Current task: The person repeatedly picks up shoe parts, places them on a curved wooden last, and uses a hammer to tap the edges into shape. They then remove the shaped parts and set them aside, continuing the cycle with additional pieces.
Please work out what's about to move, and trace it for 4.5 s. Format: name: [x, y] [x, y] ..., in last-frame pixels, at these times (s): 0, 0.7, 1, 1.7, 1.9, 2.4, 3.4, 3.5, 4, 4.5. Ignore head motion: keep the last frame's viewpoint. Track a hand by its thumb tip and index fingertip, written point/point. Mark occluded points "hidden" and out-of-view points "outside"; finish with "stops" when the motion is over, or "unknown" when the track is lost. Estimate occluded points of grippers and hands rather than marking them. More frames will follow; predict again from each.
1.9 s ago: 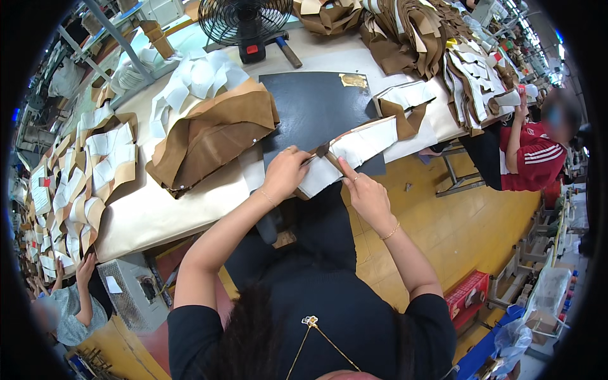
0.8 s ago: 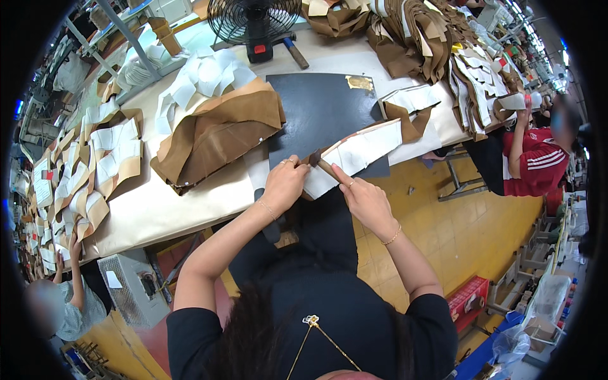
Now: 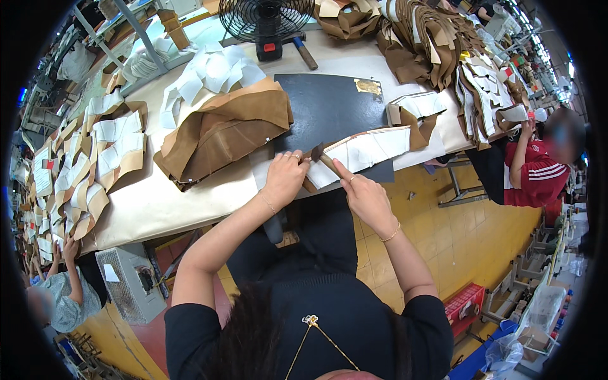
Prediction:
wooden-handled hammer with dark steel head: [334, 167] [329, 166] [321, 174] [334, 112] [328, 109] stops
brown suede shoe upper with white lining: [359, 152] [356, 154] [354, 155] [354, 155] [354, 155] [354, 155] [354, 155] [354, 155] [348, 151] [333, 163]
small white reinforcement patch: [111, 273] [111, 273] [111, 273] [112, 264] [109, 272] [108, 274] [372, 198] [402, 183] [423, 192] [387, 192]
left hand: [305, 167]/[305, 162] [304, 171]/[299, 169] [256, 184]/[253, 179] [116, 258]/[112, 264] [111, 267]/[104, 272] [102, 268]/[100, 273] [335, 188]/[350, 194] [341, 180]/[356, 186] [364, 151]/[367, 154] [321, 160]/[317, 147]
right hand: [345, 181]/[336, 159] [335, 186]/[329, 159] [329, 191]/[322, 167] [324, 116]/[344, 99] [319, 128]/[334, 107] [313, 142]/[315, 127] [368, 189]/[372, 186] [394, 180]/[397, 179] [423, 181]/[425, 177] [376, 176]/[381, 174]

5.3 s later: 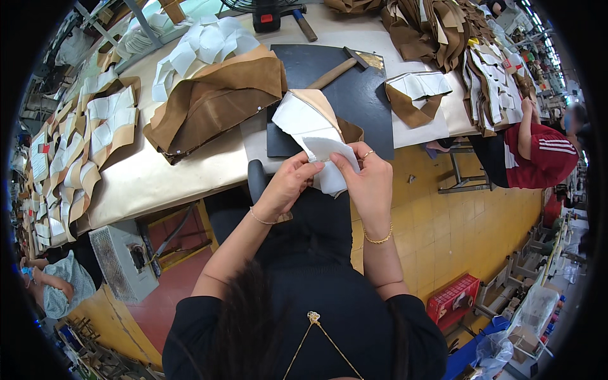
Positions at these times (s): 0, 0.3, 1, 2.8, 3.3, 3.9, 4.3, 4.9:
brown suede shoe upper with white lining: [313, 123] [312, 124] [323, 140] [321, 176] [310, 210] [319, 196] [245, 124] [259, 171]
small white reinforcement patch: [332, 161] [328, 160] [315, 163] [312, 196] [304, 205] [311, 191] hidden hidden
left hand: [320, 162]/[330, 156] [326, 158]/[331, 154] [311, 159]/[321, 153] [315, 191]/[316, 180] [296, 213]/[293, 202] [298, 189]/[306, 173] [215, 169]/[221, 145] [246, 204]/[246, 173]
right hand: [334, 153]/[342, 152] [334, 153]/[342, 154] [357, 144]/[359, 140] [358, 171]/[364, 162] [310, 185]/[323, 178] [349, 170]/[358, 151] [303, 152]/[285, 140] [298, 184]/[274, 166]

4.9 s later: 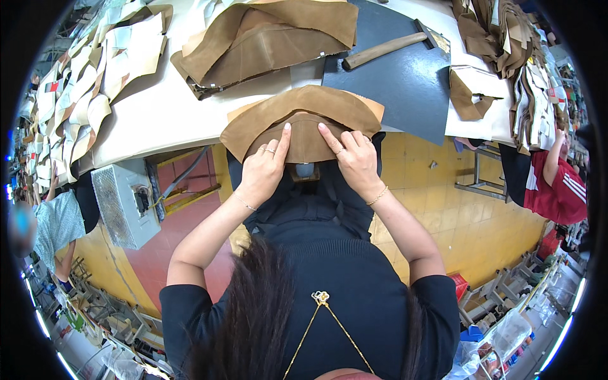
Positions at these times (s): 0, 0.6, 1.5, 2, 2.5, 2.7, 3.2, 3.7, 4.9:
wooden-handled hammer with dark steel head: [387, 47] [387, 47] [423, 78] [356, 106] [351, 147] [350, 157] [358, 185] [346, 185] [424, 118]
left hand: [278, 157]/[287, 123] [313, 152]/[289, 131] [318, 152]/[287, 131] [320, 153]/[287, 130] [321, 158]/[286, 133] [322, 159]/[289, 133] [321, 159]/[286, 133] [322, 159]/[287, 134] [288, 159]/[278, 127]
right hand: [340, 147]/[321, 122] [325, 155]/[317, 123] [419, 86]/[423, 67] [354, 127]/[331, 92] [349, 157]/[330, 126] [349, 168]/[328, 143] [350, 189]/[335, 173] [343, 191]/[324, 175] [299, 173]/[323, 130]

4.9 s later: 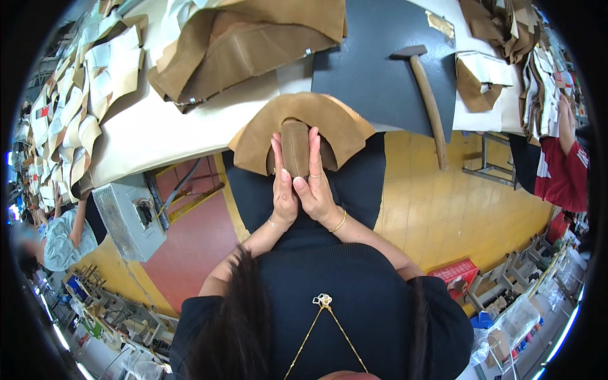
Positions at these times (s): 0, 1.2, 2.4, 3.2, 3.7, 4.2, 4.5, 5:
brown suede shoe upper with white lining: [299, 131] [260, 75] [250, 34] stops
small white reinforcement patch: hidden hidden hidden outside [187, 14] [84, 69] [91, 202] [115, 209]
left hand: [280, 168]/[269, 132] [150, 119]/[155, 104] outside outside [208, 12]/outside [93, 47]/[96, 44] [86, 205]/[80, 213] [106, 214]/[103, 221]
right hand: [293, 183]/[317, 132] [396, 65]/[388, 53] [341, 33]/[345, 27] [341, 42]/[342, 37] [354, 59]/[353, 53] [375, 71]/[374, 66] [374, 76]/[374, 73] [388, 89]/[391, 82]

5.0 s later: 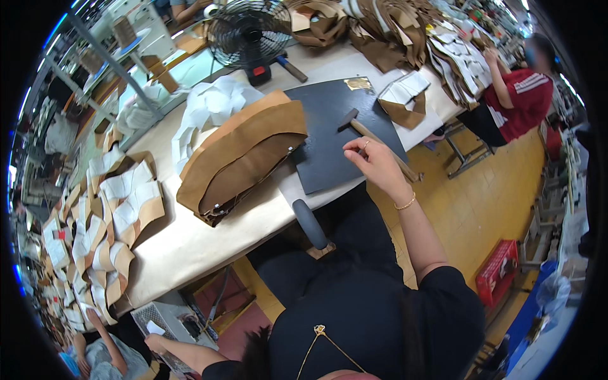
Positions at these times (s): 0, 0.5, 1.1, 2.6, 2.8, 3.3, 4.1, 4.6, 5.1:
wooden-handled hammer with dark steel head: [380, 144] [380, 144] [381, 156] [408, 113] [406, 98] [405, 128] [400, 125] [398, 123] [390, 130]
brown suede shoe upper with white lining: [404, 99] [411, 97] [357, 137] [368, 155] [373, 144] [359, 155] stops
left hand: [146, 334]/[143, 340] [104, 238]/[96, 241] [321, 156]/[309, 144] [356, 145]/[347, 136] [378, 119]/[367, 112] [365, 121]/[362, 114] [372, 122]/[368, 123] [368, 127]/[365, 123] [361, 130]/[359, 129]
right hand: [348, 154]/[348, 148] [392, 107]/[393, 103] [382, 163]/[387, 150] [399, 125]/[404, 121] [403, 107]/[409, 100] [405, 137]/[407, 123] [406, 136]/[402, 120] [402, 141]/[399, 123] [399, 144]/[396, 126]

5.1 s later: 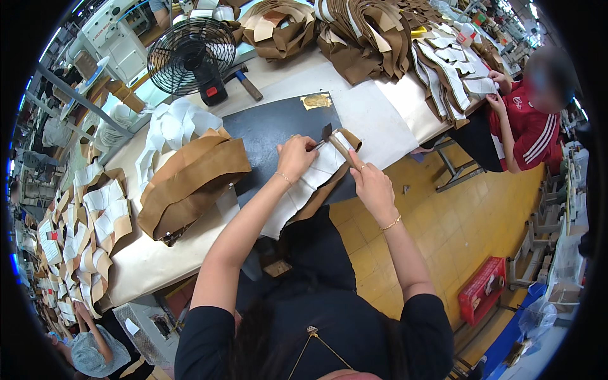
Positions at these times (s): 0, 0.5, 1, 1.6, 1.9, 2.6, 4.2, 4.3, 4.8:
wooden-handled hammer with dark steel head: [346, 155] [345, 155] [336, 168] [331, 168] [328, 172] [321, 179] [326, 177] [320, 181] [316, 184]
left hand: [316, 152]/[315, 150] [313, 158]/[311, 154] [306, 162]/[306, 158] [304, 170]/[301, 167] [301, 176]/[297, 172] [296, 184]/[295, 181] [294, 184]/[292, 178] [291, 182]/[289, 179] [285, 188]/[286, 185]
right hand: [355, 170]/[353, 150] [348, 177]/[347, 155] [346, 181]/[342, 160] [341, 189]/[336, 166] [342, 191]/[335, 168] [336, 198]/[329, 175] [335, 197]/[328, 174] [331, 196]/[324, 174] [332, 200]/[321, 178]

